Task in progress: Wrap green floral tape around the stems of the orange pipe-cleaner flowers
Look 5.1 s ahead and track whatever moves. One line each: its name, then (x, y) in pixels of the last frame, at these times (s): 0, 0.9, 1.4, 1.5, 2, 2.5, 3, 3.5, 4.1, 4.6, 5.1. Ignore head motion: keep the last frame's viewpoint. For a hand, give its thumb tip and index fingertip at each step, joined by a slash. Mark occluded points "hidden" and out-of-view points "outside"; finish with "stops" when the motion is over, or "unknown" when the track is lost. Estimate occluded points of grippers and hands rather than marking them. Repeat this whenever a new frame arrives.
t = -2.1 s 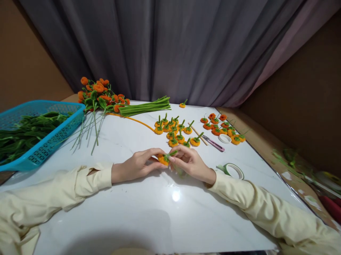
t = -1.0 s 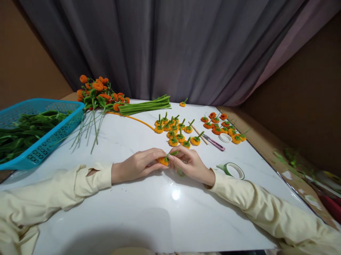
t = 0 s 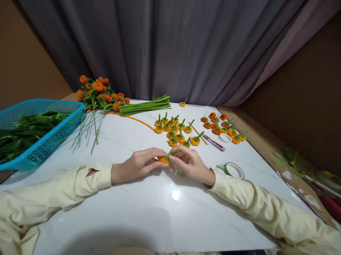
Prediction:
orange pipe-cleaner flower with green stem: (164, 159) (165, 157) (165, 156) (165, 157) (164, 161) (162, 166) (162, 170) (162, 166) (164, 157) (162, 152) (160, 155)
strip of green floral tape: (179, 171) (181, 170) (181, 170) (181, 170) (182, 174) (182, 177) hidden hidden (185, 177) (187, 170) (187, 170)
left hand: (164, 165)/(169, 158) (165, 161)/(166, 155) (165, 158)/(167, 153) (165, 159)/(167, 155) (164, 155)/(166, 156) (164, 160)/(166, 161) (165, 163)/(165, 165) (163, 159)/(162, 162) (166, 155)/(165, 155) (165, 156)/(165, 151) (164, 160)/(166, 154)
right hand: (170, 157)/(170, 157) (171, 158)/(170, 155) (171, 157)/(172, 155) (173, 158)/(171, 156) (171, 160)/(171, 161) (170, 165)/(169, 167) (174, 171)/(169, 173) (174, 170)/(168, 168) (169, 159)/(170, 161) (169, 154)/(170, 160) (172, 155)/(172, 158)

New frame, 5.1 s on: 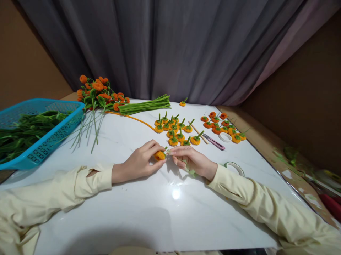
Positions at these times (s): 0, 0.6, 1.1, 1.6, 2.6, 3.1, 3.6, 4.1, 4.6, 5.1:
orange pipe-cleaner flower with green stem: (160, 154) (159, 161) (158, 161) (159, 161) (157, 162) (160, 162) (160, 156) (162, 160) (162, 161) (162, 163)
strip of green floral tape: (188, 169) (186, 174) (186, 175) (187, 174) (187, 172) (187, 172) (185, 171) (185, 172) (184, 172) (180, 172)
left hand: (164, 160)/(166, 153) (162, 160)/(165, 162) (163, 159)/(164, 162) (162, 160)/(166, 160) (156, 154)/(162, 148) (157, 166)/(162, 163) (154, 160)/(162, 160) (155, 162)/(164, 158) (155, 161)/(163, 158) (156, 163)/(161, 162)
right hand: (172, 154)/(172, 157) (168, 163)/(166, 164) (168, 163)/(166, 164) (169, 163)/(167, 164) (169, 159)/(168, 161) (169, 154)/(165, 156) (168, 155)/(163, 142) (167, 156)/(168, 157) (167, 156)/(168, 157) (166, 156)/(168, 159)

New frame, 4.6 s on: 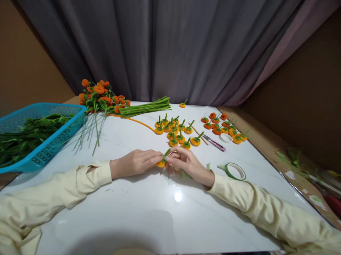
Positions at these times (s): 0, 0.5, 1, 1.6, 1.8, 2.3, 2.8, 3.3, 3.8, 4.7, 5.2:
left hand: (155, 163)/(163, 160) (156, 165)/(161, 163) (155, 165)/(164, 162) (154, 166)/(164, 161) (154, 167)/(165, 161) (154, 167)/(165, 164) (157, 168)/(165, 165) (164, 170)/(165, 163) (161, 171)/(164, 164) (163, 161)/(168, 157) (161, 171)/(162, 169)
right hand: (167, 158)/(168, 159) (166, 158)/(168, 161) (166, 158)/(169, 162) (166, 163)/(167, 162) (166, 163)/(167, 163) (169, 165)/(166, 163) (167, 165)/(169, 163) (170, 164)/(173, 163) (172, 166)/(170, 170) (170, 168)/(170, 175) (168, 171)/(169, 177)

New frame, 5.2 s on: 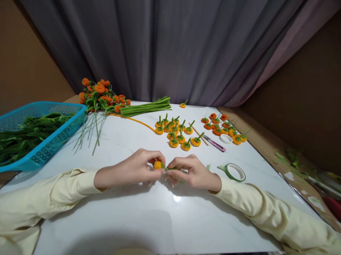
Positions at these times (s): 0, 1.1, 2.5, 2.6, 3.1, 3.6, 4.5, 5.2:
left hand: (161, 171)/(162, 170) (164, 165)/(163, 162) (160, 168)/(164, 159) (160, 169)/(164, 160) (161, 169)/(166, 163) stops
right hand: (168, 172)/(169, 177) (166, 166)/(170, 167) (166, 158)/(166, 154) (165, 159)/(168, 157) (167, 159)/(168, 160) (166, 159)/(168, 163) (166, 160)/(167, 163) (166, 162)/(168, 162)

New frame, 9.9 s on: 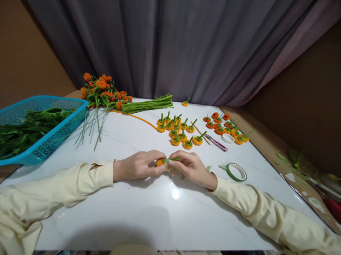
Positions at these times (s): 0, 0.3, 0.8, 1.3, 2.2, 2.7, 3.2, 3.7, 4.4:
orange pipe-cleaner flower with green stem: (162, 163) (164, 165) (164, 167) (164, 167) (164, 169) (164, 166) (164, 161) (163, 163) (161, 154)
strip of green floral tape: (182, 175) (182, 175) (182, 176) (182, 177) (181, 177) (182, 176) (181, 174) (183, 177) (185, 181)
left hand: (159, 167)/(165, 166) (160, 167)/(168, 163) (160, 166)/(168, 163) (160, 168)/(167, 164) (161, 170)/(169, 166) (162, 168)/(169, 163) (169, 170)/(166, 163) (167, 162)/(167, 164) (164, 158)/(163, 155)
right hand: (169, 161)/(170, 164) (169, 161)/(170, 164) (169, 162)/(170, 164) (168, 164)/(169, 164) (171, 166)/(169, 163) (172, 164)/(172, 165) (178, 165)/(173, 169) (177, 172)/(168, 174) (172, 161)/(172, 162)

